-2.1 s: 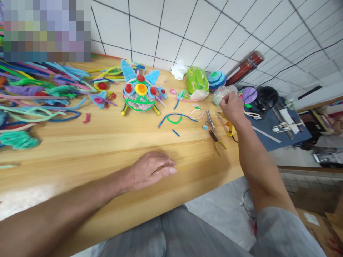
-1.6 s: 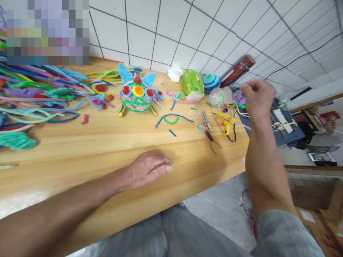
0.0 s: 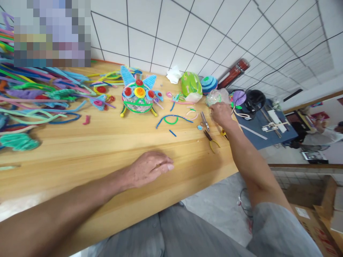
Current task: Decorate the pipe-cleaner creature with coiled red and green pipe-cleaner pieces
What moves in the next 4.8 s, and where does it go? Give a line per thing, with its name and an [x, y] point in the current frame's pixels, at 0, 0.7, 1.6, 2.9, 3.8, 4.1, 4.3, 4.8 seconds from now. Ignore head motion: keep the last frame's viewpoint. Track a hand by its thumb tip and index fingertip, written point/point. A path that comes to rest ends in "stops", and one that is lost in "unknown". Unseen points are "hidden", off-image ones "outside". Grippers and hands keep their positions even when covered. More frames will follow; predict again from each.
right hand: [212, 109]/[210, 109] [197, 104]/[196, 104] [208, 103]/[208, 103] [208, 117]/[208, 119] [212, 109]/[208, 107] [207, 108]/[205, 107] [206, 108]/[204, 107] [205, 109]/[202, 108]

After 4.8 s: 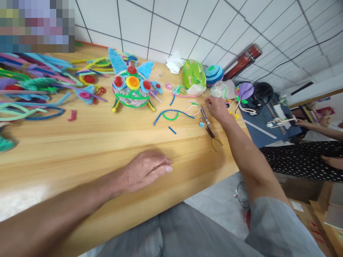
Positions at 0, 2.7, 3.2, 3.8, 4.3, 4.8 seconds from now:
left hand: [172, 168]/[172, 169] [180, 171]/[162, 157] [201, 187]/[188, 166] [212, 183]/[195, 164] [203, 186]/[197, 164] unknown
right hand: [209, 103]/[205, 101] [118, 158]/[109, 143] [112, 167]/[110, 156] [120, 182]/[113, 172] [118, 168]/[111, 160] [120, 170]/[114, 159]

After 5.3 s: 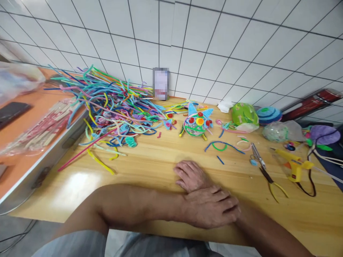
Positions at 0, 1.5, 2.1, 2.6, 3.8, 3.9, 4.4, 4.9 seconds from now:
left hand: [231, 217]/[238, 211] [234, 201]/[247, 199] [206, 144]/[205, 145] [188, 129]/[180, 117] [196, 135]/[189, 118] [196, 135]/[189, 119] [196, 136]/[188, 116] [197, 136]/[187, 115]
right hand: [174, 180]/[172, 170] [173, 179]/[172, 170] [192, 157]/[189, 158] [200, 174]/[212, 183] unknown

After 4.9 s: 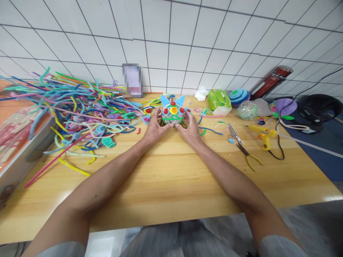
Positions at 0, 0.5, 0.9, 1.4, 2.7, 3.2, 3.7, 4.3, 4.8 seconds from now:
left hand: [175, 125]/[163, 107] [161, 111]/[156, 109] [170, 135]/[163, 143] [174, 142]/[168, 146] [172, 144]/[171, 148] [169, 128]/[161, 115] [175, 123]/[167, 106] stops
right hand: [177, 123]/[185, 110] [160, 178]/[170, 174] [202, 142]/[202, 144] [209, 149]/[208, 151] [196, 144]/[193, 144] [185, 128]/[189, 116] [177, 102]/[173, 102] [176, 105]/[173, 105] [175, 105]/[174, 105]

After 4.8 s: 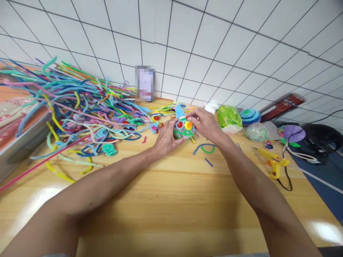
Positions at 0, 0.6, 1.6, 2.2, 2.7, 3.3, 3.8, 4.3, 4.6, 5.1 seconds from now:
right hand: [189, 118]/[187, 118] [188, 139]/[193, 128] [188, 140]/[189, 143] [187, 142]/[184, 141] [189, 141]/[189, 138] stops

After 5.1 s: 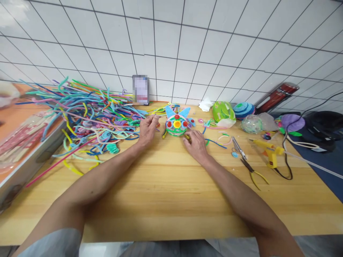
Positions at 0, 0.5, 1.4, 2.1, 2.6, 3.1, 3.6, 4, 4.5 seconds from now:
left hand: [159, 115]/[161, 121] [168, 123]/[166, 129] [185, 167]/[188, 170] [172, 141]/[167, 121] [176, 136]/[171, 119] [175, 134]/[171, 117] stops
right hand: [185, 138]/[184, 136] [186, 136]/[184, 134] [201, 153]/[198, 157] [205, 128]/[206, 131] [187, 134]/[188, 136] [186, 135]/[187, 137] [187, 134]/[187, 136] [198, 127]/[197, 128] [213, 118]/[214, 123]

